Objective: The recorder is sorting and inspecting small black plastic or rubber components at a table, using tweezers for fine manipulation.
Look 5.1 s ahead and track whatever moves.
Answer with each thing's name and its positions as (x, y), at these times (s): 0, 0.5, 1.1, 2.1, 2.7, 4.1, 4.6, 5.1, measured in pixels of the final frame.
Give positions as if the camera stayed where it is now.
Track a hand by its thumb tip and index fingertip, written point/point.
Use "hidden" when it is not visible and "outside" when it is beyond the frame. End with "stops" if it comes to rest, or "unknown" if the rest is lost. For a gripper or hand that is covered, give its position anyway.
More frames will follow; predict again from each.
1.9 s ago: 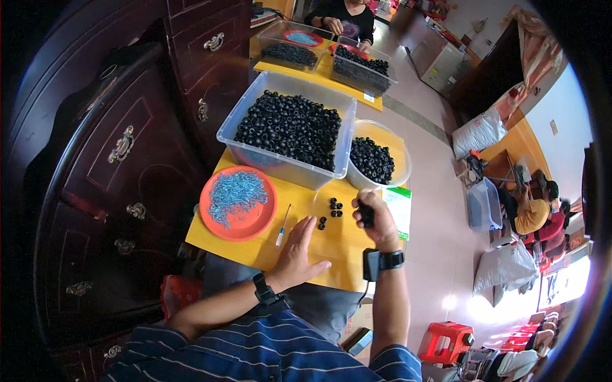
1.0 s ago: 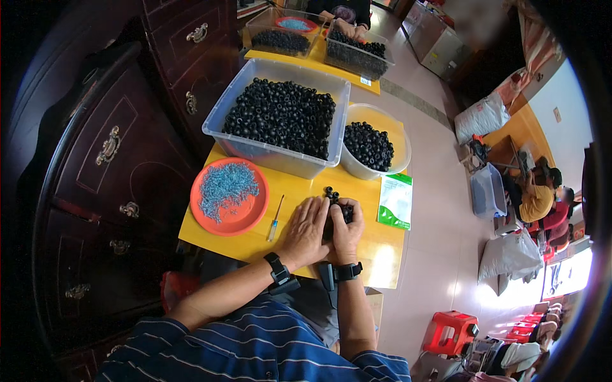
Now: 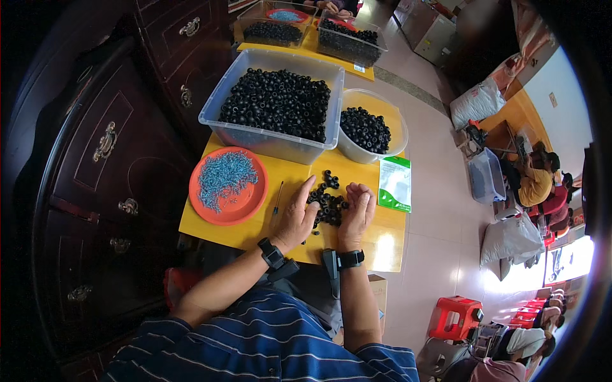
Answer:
black plastic ring: hidden hidden hidden (328, 215) (349, 213) (336, 234) (310, 246) (313, 251)
left hand: (315, 204)/(312, 177) (304, 235)/(309, 210) (310, 232)/(306, 230) (295, 254)/(293, 249) (228, 198)/(228, 193) (291, 233)/(288, 230) (305, 247)/(301, 243) (304, 255)/(306, 249)
right hand: (367, 193)/(359, 185) (369, 191)/(360, 183) (353, 228)/(352, 224) (327, 222)/(330, 214) (348, 216)/(350, 213) (333, 240)/(340, 224) (307, 252)/(310, 236) (299, 255)/(306, 247)

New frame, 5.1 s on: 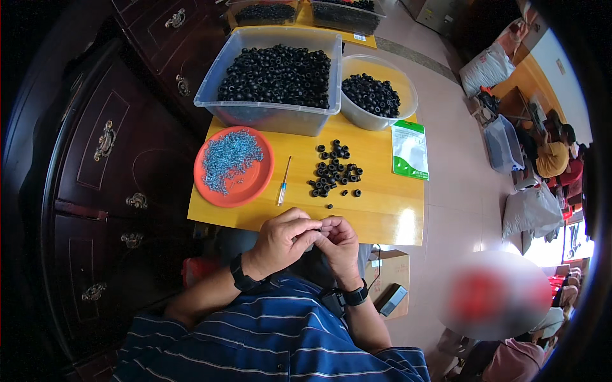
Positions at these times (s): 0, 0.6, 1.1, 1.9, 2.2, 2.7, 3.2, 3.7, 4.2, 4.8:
black plastic ring: (326, 226) (329, 233) (347, 235) (353, 229) (342, 230) (332, 229) (326, 231) stops
left hand: (317, 232)/(319, 225) (329, 236)/(337, 209) (326, 232)/(331, 213) (327, 224)/(327, 218) (322, 228)/(326, 220) (322, 230)/(327, 222) (318, 229)/(324, 221) (316, 232)/(320, 224) stops
right hand: (313, 233)/(320, 223) (341, 223)/(329, 223) (354, 234)/(345, 225) (359, 231)/(354, 223) (349, 231)/(343, 222) (335, 233)/(335, 221) (336, 230)/(331, 226) stops

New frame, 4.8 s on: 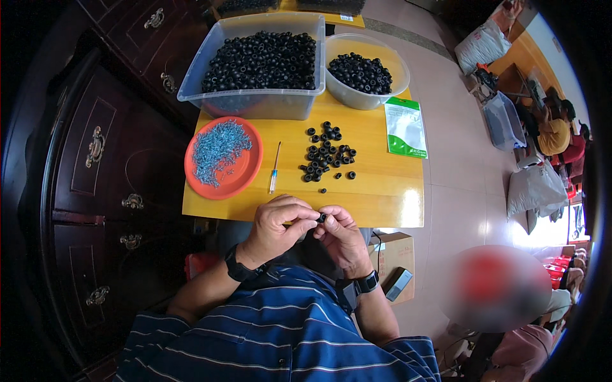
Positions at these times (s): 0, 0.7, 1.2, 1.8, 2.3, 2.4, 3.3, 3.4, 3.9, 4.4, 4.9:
black plastic ring: (321, 218) (319, 223) (315, 232) (312, 239) (311, 237) (309, 237) (306, 239) (305, 239) (301, 237) (299, 230) hidden
left hand: (313, 221)/(314, 214) (312, 231)/(313, 217) (311, 244)/(319, 227) (314, 250)/(315, 236) (312, 249)/(314, 230) (311, 248)/(315, 228) (307, 245)/(307, 233) (306, 245)/(308, 233) (302, 240)/(301, 232) (300, 236)/(298, 224) (285, 234)/(284, 225)
right hand: (331, 217)/(323, 209) (329, 220)/(321, 211) (323, 226)/(326, 224) (321, 233)/(325, 230) (318, 231)/(324, 228) (317, 231)/(323, 228) (313, 235)/(318, 229) (313, 234)/(318, 230) (308, 231)/(315, 230) (306, 226)/(309, 223) (354, 143)/(355, 139)

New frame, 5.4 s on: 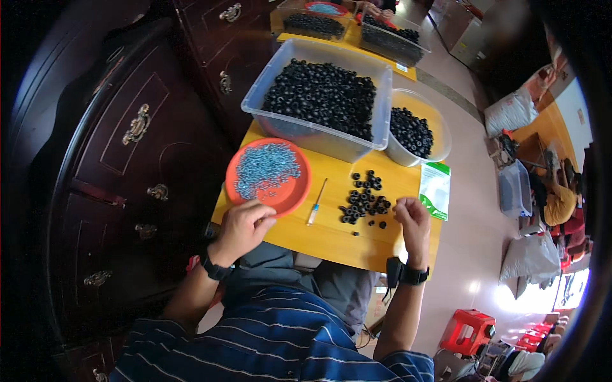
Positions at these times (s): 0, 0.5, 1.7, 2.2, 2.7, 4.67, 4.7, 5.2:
black plastic ring: (382, 224) (382, 224) (382, 224) (382, 224) (382, 224) (379, 224) (380, 224) (375, 238)
left hand: (272, 221)/(271, 216) (270, 195)/(269, 194) (318, 252)/(317, 246) (307, 249)/(301, 248) (294, 263)/(289, 260) (319, 250)/(318, 247) (319, 249)/(318, 248) (322, 252)/(321, 251)
right hand: (398, 205)/(397, 203) (384, 232)/(384, 228) (325, 249)/(316, 250) (314, 246)/(312, 247) (298, 196)/(300, 192) (377, 230)/(384, 220) (377, 229)/(384, 219) (371, 242)/(376, 235)

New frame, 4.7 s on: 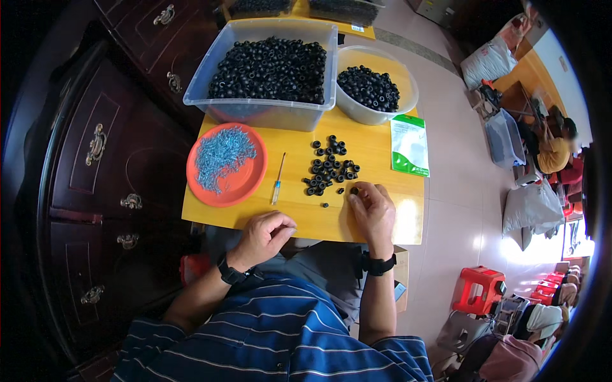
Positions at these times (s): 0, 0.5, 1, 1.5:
black plastic ring: (355, 191) (350, 207) (316, 229) (312, 232)
left hand: (292, 228)/(291, 226) (294, 230)/(293, 229) (307, 227)/(308, 223) (306, 233)/(309, 226)
right hand: (353, 197)/(359, 185) (346, 212)/(352, 203) (313, 233)/(316, 223) (307, 237)/(308, 229)

